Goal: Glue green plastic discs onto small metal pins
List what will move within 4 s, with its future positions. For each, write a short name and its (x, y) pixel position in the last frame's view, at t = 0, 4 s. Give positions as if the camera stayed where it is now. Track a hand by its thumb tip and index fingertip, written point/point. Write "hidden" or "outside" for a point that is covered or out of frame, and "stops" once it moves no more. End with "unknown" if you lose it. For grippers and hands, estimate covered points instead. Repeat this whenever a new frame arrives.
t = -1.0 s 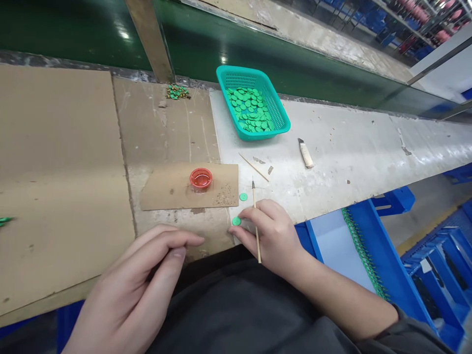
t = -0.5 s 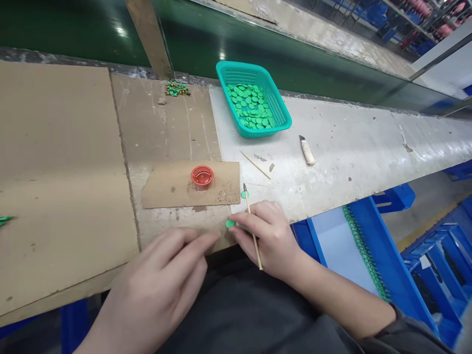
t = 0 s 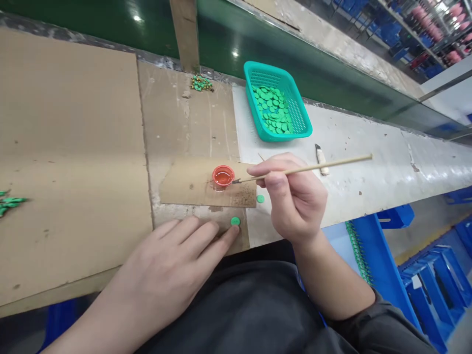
wooden-handled glue applicator: (299, 170) (284, 155)
left hand: (207, 245)/(231, 230) (212, 256)/(229, 235)
right hand: (265, 176)/(245, 179) (241, 164)/(237, 174)

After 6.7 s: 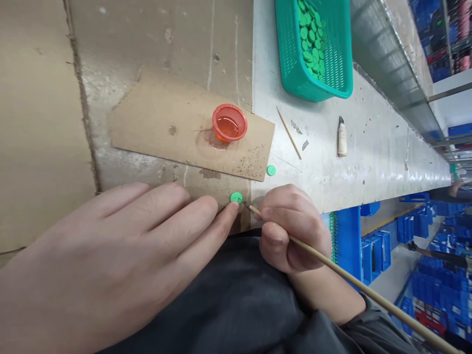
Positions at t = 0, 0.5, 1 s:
wooden-handled glue applicator: (347, 275) (276, 217) (274, 213)
green plastic disc: hidden (238, 201) (247, 206)
right hand: (265, 228)/(257, 227) (257, 207)/(256, 218) (253, 209)/(257, 212)

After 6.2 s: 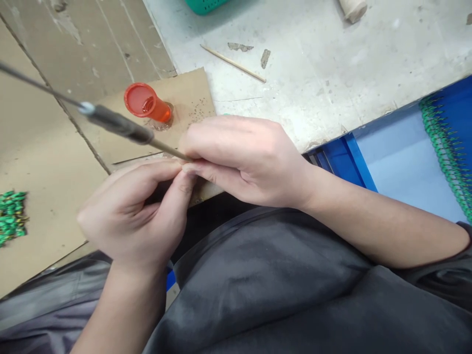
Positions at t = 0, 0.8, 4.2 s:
wooden-handled glue applicator: (129, 130) (241, 80) (209, 144)
green plastic disc: hidden (184, 192) (396, 3)
green plastic disc: hidden (213, 109) (175, 165)
small green and metal pin: hidden (163, 182) outside
left hand: (190, 170)/(192, 168) (137, 162)/(158, 177) (145, 215)/(168, 195)
right hand: (187, 164)/(181, 176) (217, 124)/(232, 143) (191, 167)/(180, 176)

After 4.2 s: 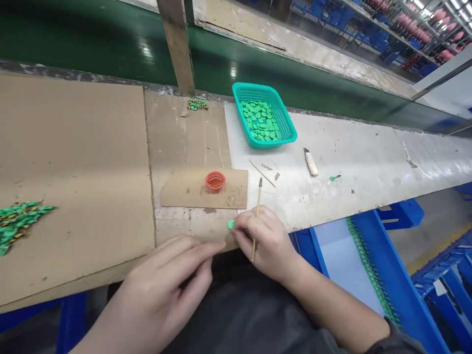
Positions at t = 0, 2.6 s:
wooden-handled glue applicator: (257, 218) (261, 249)
left hand: (209, 256)/(225, 244) (219, 254)/(229, 232)
right hand: (238, 228)/(235, 233) (236, 240)/(236, 242)

